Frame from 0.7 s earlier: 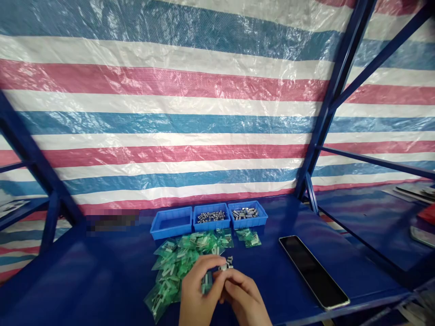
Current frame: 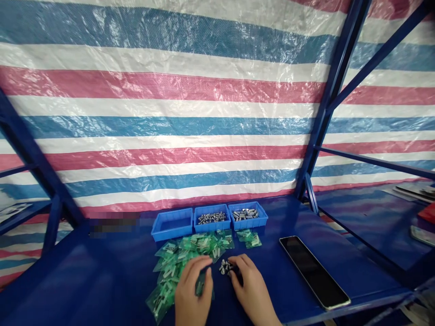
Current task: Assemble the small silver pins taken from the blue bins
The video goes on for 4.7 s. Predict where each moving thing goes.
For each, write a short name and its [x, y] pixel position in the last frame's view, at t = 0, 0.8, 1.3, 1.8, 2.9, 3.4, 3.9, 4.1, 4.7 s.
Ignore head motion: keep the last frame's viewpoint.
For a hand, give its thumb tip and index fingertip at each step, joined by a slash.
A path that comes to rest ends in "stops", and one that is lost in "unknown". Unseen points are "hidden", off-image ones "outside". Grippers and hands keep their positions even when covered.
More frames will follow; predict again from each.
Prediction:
small silver pin: hidden [230, 276] [225, 284] [227, 287] hidden hidden hidden hidden hidden
small silver pin: hidden hidden hidden hidden hidden [231, 272] [226, 286] stops
left hand: [208, 268]/[212, 260] [229, 283]/[231, 273] [226, 289]/[227, 281] [229, 294]/[228, 283] [209, 250]/[214, 246] [220, 284]/[224, 273] [224, 287]/[225, 285] [226, 294]/[226, 286] [230, 291]/[231, 286]
right hand: [237, 270]/[226, 263] [232, 273]/[231, 276] [233, 285]/[227, 286] [232, 286]/[232, 296] [244, 273]/[234, 271] [237, 273]/[231, 275] [232, 287]/[227, 292] [235, 287]/[230, 292] [226, 297]/[216, 302]

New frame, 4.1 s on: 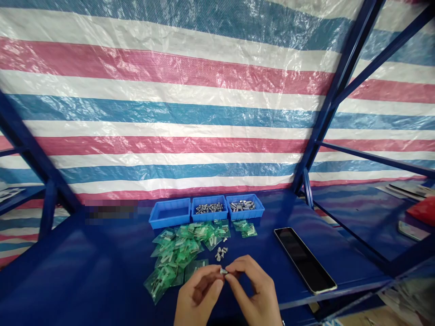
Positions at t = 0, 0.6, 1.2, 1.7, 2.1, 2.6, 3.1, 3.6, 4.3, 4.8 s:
small silver pin: hidden hidden hidden hidden [216, 254] [224, 261] [226, 268] [224, 269] hidden hidden
left hand: [221, 278]/[221, 271] [225, 276]/[226, 271] [209, 233]/[214, 223] [213, 257]/[220, 259] [214, 257]/[217, 256] [223, 262]/[220, 260] [225, 270]/[223, 261] [225, 273]/[225, 270] [213, 244]/[218, 236] [216, 254]/[225, 252]
right hand: [230, 272]/[225, 277] [222, 282]/[212, 286] [233, 266]/[225, 267] [232, 264]/[223, 266] [231, 260]/[225, 264] [234, 265]/[223, 261] [233, 268]/[228, 272] [226, 271]/[221, 281] [234, 270]/[228, 275] [236, 269]/[230, 273]

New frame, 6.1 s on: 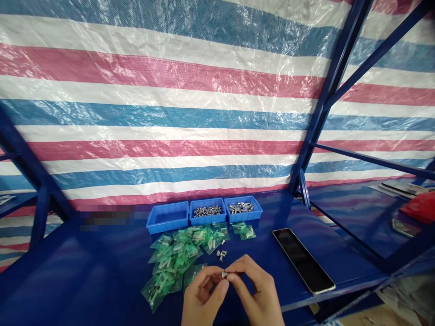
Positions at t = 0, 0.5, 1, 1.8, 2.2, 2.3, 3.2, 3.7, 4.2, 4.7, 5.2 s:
small silver pin: hidden hidden hidden [215, 251] [221, 262] [223, 264] [225, 271] [217, 234] hidden hidden hidden
small silver pin: hidden hidden hidden hidden hidden hidden hidden hidden hidden [225, 272] [225, 281]
left hand: [227, 278]/[225, 277] [223, 277]/[225, 276] [209, 210]/[209, 205] [213, 253]/[218, 254] [220, 262]/[224, 256] [222, 264]/[224, 255] [226, 278]/[224, 270] [216, 234]/[219, 230] [217, 259]/[222, 253] [223, 273]/[224, 272] [224, 285]/[222, 277]
right hand: [230, 272]/[226, 279] [226, 276]/[222, 277] [233, 276]/[227, 277] [233, 267]/[227, 270] [229, 268]/[224, 260] [229, 268]/[223, 259] [228, 269]/[224, 277] [222, 283]/[213, 278] [234, 264]/[227, 264] [230, 274]/[224, 264] [230, 279]/[226, 284]

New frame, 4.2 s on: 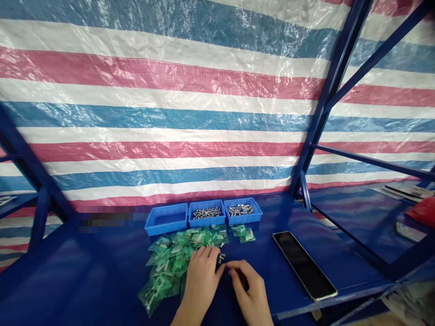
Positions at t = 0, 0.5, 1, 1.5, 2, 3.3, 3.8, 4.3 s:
small silver pin: hidden [223, 276] [222, 286] [218, 277] hidden hidden hidden hidden
left hand: [215, 262]/[221, 257] [221, 278]/[222, 276] [221, 291]/[220, 282] unknown
right hand: [233, 268]/[225, 268] [228, 279]/[222, 268] [227, 285]/[223, 290] [219, 286]/[209, 292] [237, 271]/[230, 271] [231, 286]/[228, 288] unknown

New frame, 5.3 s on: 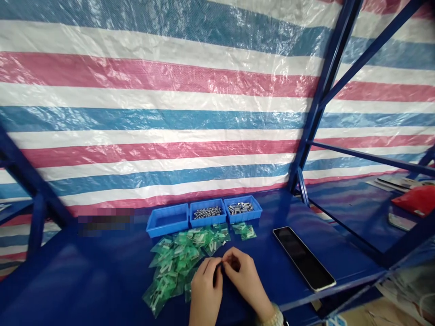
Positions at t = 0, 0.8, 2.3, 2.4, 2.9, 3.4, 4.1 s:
small silver pin: hidden hidden hidden hidden hidden [230, 245] [222, 275]
left hand: [217, 267]/[225, 260] [220, 260]/[227, 263] [226, 278]/[226, 276] [223, 277]/[224, 276] [214, 219]/[215, 215] [228, 247]/[231, 249] [222, 275]/[219, 279]
right hand: [226, 263]/[223, 264] [237, 248]/[234, 249] [226, 271]/[221, 284] [223, 277]/[216, 285] [228, 283]/[220, 289] [238, 271]/[232, 266] [229, 277]/[222, 278]

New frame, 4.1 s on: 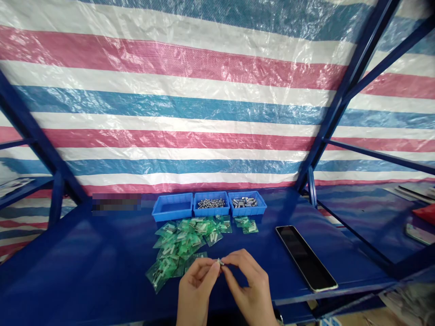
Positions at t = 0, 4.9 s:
left hand: [220, 263]/[217, 266] [189, 230]/[192, 229]

